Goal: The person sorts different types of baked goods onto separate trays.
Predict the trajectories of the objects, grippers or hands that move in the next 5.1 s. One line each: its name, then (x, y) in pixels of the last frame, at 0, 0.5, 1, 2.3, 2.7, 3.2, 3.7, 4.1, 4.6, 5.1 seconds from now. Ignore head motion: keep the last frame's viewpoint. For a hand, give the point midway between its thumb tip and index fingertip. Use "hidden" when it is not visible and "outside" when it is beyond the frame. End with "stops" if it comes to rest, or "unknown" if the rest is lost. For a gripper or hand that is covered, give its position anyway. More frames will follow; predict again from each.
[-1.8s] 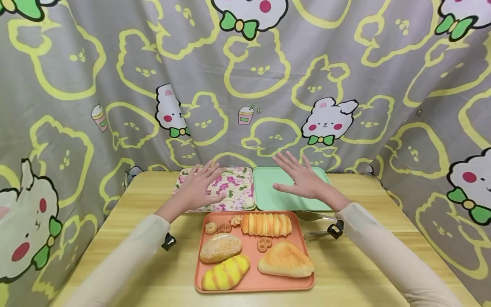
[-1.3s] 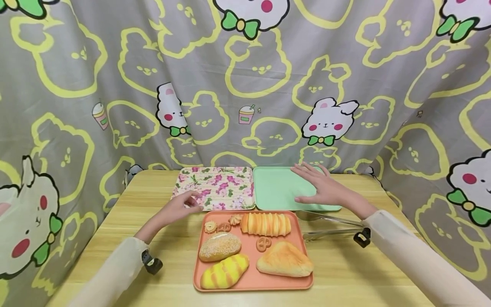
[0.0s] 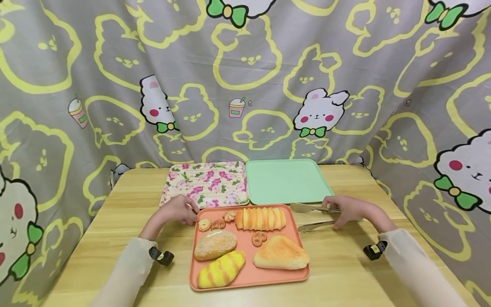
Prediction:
metal tongs: (325, 217) (316, 211) (310, 183) (283, 193) (291, 203) (290, 208) (289, 205) (294, 199) (308, 175) (328, 158)
ridged orange bread loaf: (261, 219) (261, 219) (261, 219) (261, 219) (261, 219) (261, 219) (260, 219) (261, 210) (268, 172) (300, 148)
right hand: (331, 220) (331, 212) (315, 186) (291, 193) (294, 203) (293, 207) (290, 206) (295, 197) (312, 173) (336, 158)

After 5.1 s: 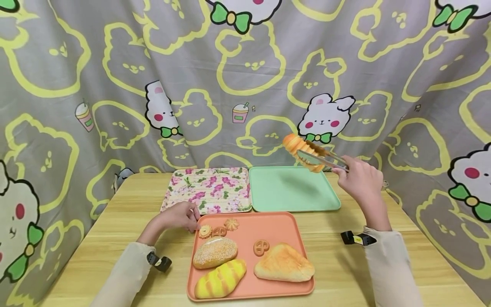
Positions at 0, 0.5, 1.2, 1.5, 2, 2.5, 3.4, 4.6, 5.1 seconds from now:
metal tongs: (328, 159) (333, 167) (333, 177) (332, 177) (332, 178) (333, 178) (333, 178) (287, 176) (256, 210)
ridged orange bread loaf: (304, 153) (311, 163) (312, 174) (312, 177) (312, 177) (312, 177) (312, 178) hidden (306, 179)
right hand: (341, 163) (345, 169) (341, 179) (342, 185) (341, 186) (341, 182) (340, 179) (295, 179) (267, 211)

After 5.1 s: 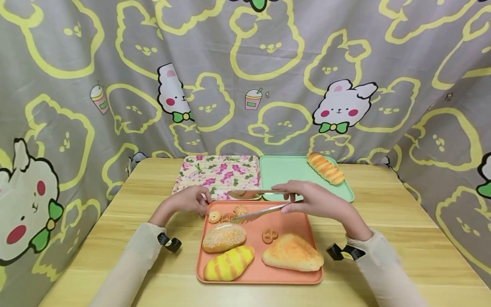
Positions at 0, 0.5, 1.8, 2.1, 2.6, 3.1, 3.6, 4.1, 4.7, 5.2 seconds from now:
metal tongs: (266, 200) (259, 217) (263, 201) (265, 193) (283, 164) (317, 148) (322, 159) (321, 166) stops
oval sesame bun: (224, 238) (224, 238) (226, 212) (225, 199) (241, 158) (285, 135) (296, 150) (299, 161) stops
right hand: (278, 202) (266, 217) (272, 202) (275, 194) (297, 169) (327, 155) (332, 161) (330, 169) stops

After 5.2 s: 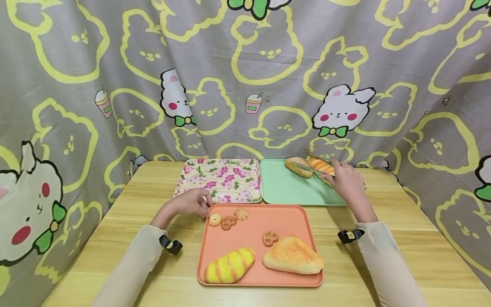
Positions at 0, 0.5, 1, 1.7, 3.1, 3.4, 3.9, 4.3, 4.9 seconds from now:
metal tongs: (321, 166) (316, 151) (299, 158) (264, 224) (261, 223) (266, 206) (276, 177) (303, 157) (307, 158)
yellow striped bread: (229, 266) (229, 266) (229, 266) (229, 266) (225, 242) (223, 217) (232, 175) (260, 140) (275, 142)
right hand: (328, 170) (324, 157) (307, 164) (274, 224) (271, 221) (277, 206) (293, 180) (313, 159) (315, 160)

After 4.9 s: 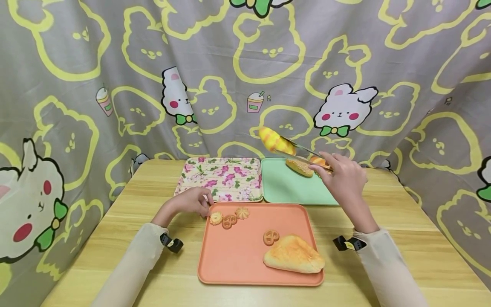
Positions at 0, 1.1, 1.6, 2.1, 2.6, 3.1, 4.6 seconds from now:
metal tongs: (309, 158) (304, 172) (303, 171) (304, 168) (295, 179) (299, 211) (303, 218)
yellow striped bread: (277, 142) (280, 166) stops
right hand: (317, 159) (310, 175) (311, 174) (312, 171) (300, 181) (312, 204) (315, 215)

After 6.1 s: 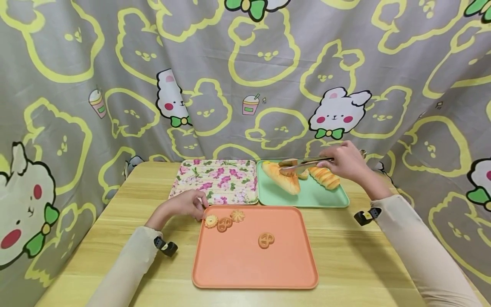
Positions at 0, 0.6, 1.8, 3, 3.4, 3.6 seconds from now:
metal tongs: (311, 163) (306, 169) (302, 167) (263, 191) (257, 204) (257, 204)
right hand: (320, 162) (312, 169) (313, 166) (273, 191) (267, 201) (266, 202)

